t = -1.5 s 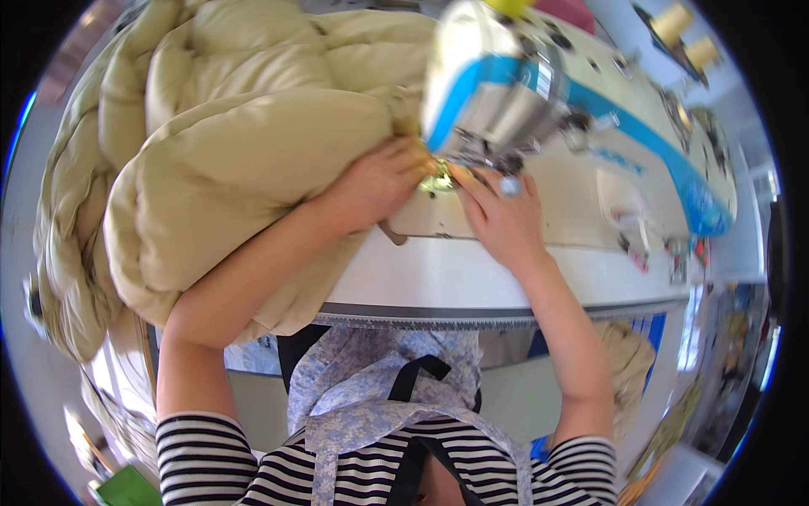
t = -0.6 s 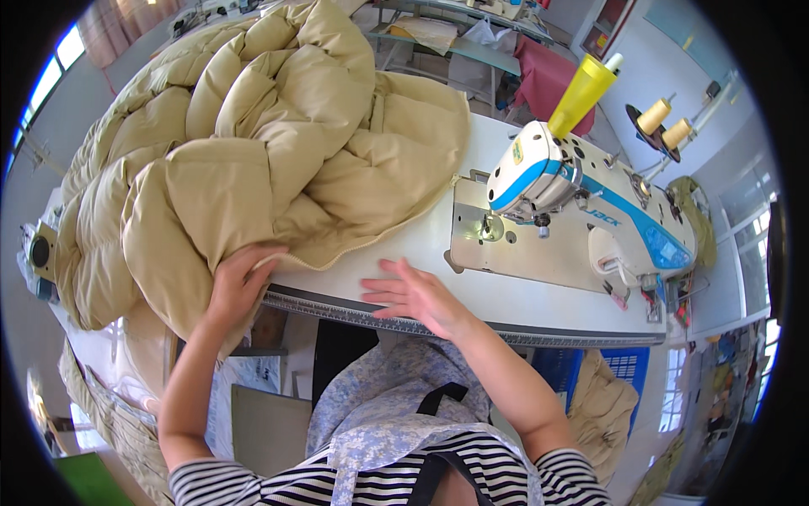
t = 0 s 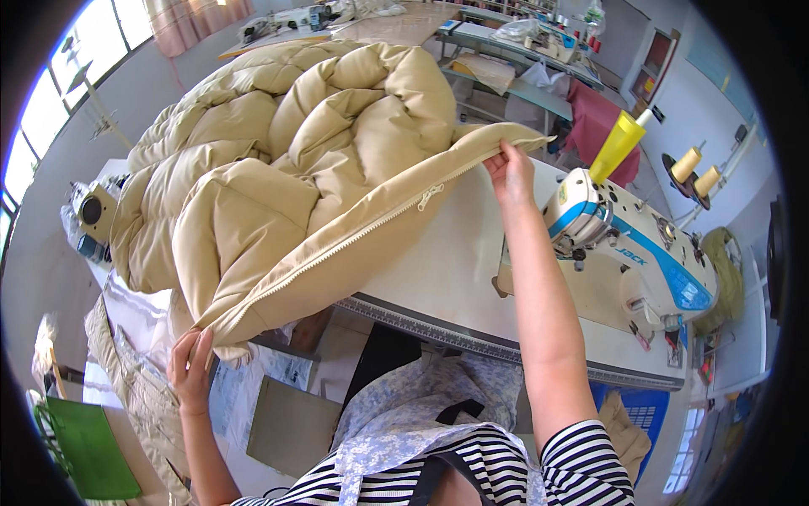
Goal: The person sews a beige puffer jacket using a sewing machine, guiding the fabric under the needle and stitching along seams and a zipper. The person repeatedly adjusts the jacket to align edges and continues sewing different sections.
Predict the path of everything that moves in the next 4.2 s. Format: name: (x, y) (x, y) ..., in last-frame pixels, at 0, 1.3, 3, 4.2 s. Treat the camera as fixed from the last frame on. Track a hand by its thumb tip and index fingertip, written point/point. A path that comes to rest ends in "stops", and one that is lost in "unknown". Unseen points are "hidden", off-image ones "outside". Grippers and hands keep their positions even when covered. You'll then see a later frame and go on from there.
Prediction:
beige puffer jacket: (316, 190) (361, 122) (384, 243) (369, 285)
left hand: (205, 346)/(207, 331) (289, 65)/outside unknown
right hand: (504, 139)/(497, 132) (465, 5)/(466, 18) (652, 307)/(639, 253) (480, 380)/(479, 367)

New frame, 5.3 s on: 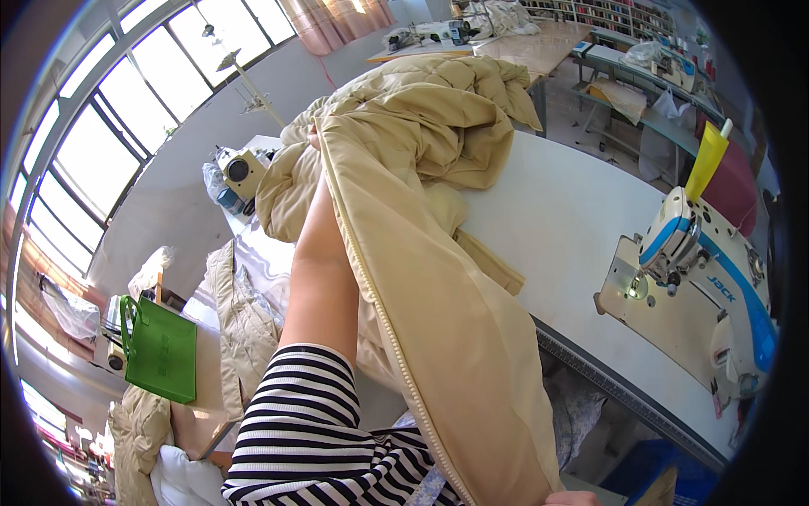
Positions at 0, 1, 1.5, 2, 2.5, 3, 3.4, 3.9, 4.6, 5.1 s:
beige puffer jacket: (423, 266) (452, 273) (462, 277) (456, 287) (510, 288) (527, 265) (526, 291) (533, 286) (540, 279) (536, 278)
left hand: (322, 120)/(321, 126) (340, 79)/(342, 81) (337, 82)/(344, 77) (318, 90)/(328, 88) (473, 58)/(471, 51) (578, 120)/(576, 109) (618, 320)/(620, 313) (610, 315)/(624, 302) (622, 292)/(620, 292) (619, 306)/(613, 297)
right hand: outside (600, 470)/(606, 461) (598, 469)/(612, 461) (585, 476)/(592, 479) (553, 483)/(564, 478) (577, 375)/(579, 356) (574, 451)/(588, 454) (623, 317)/(624, 318) (610, 352)/(603, 366) (629, 306)/(631, 314)

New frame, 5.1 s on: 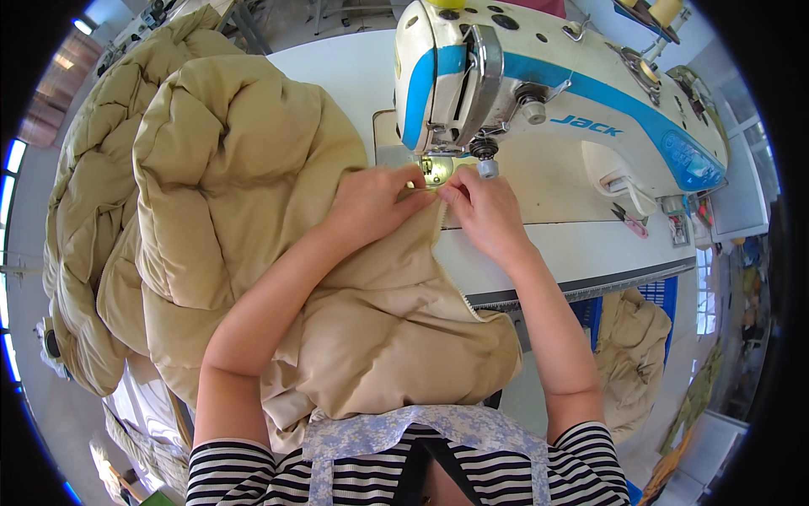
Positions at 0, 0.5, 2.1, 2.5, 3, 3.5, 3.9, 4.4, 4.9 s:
beige puffer jacket: (297, 247) (296, 246) (298, 226) (299, 228) (303, 235) (301, 239) (302, 249) (301, 244) (247, 228)
left hand: (424, 200)/(410, 192) (409, 225)/(419, 206) (401, 194)/(419, 182) (401, 194)/(421, 181) (402, 192)/(417, 179) (404, 191)/(419, 178) (260, 297)/(274, 277) (226, 382)/(233, 372) (41, 164)/(38, 152)
right hand: (439, 191)/(448, 196) (438, 233)/(439, 223) (450, 212)/(444, 202) (454, 209)/(444, 201) (450, 205)/(445, 198) (453, 202)/(447, 195) (449, 220)/(438, 208) (455, 237)/(441, 226) (438, 266)/(429, 254)

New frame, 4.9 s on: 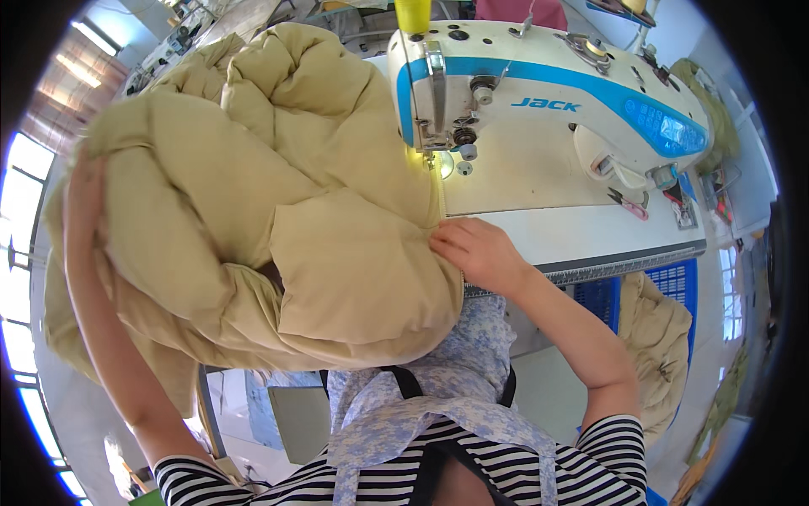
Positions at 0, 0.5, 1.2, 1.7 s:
beige puffer jacket: (278, 215) (295, 210) (308, 197) (317, 196)
left hand: (92, 156)/(87, 147) (376, 232)/(395, 195) (339, 194)/(356, 199) (383, 204)/(385, 207)
right hand: (445, 253)/(436, 241) (454, 277)/(438, 267) (424, 261)/(426, 211) (352, 271)/(344, 226)

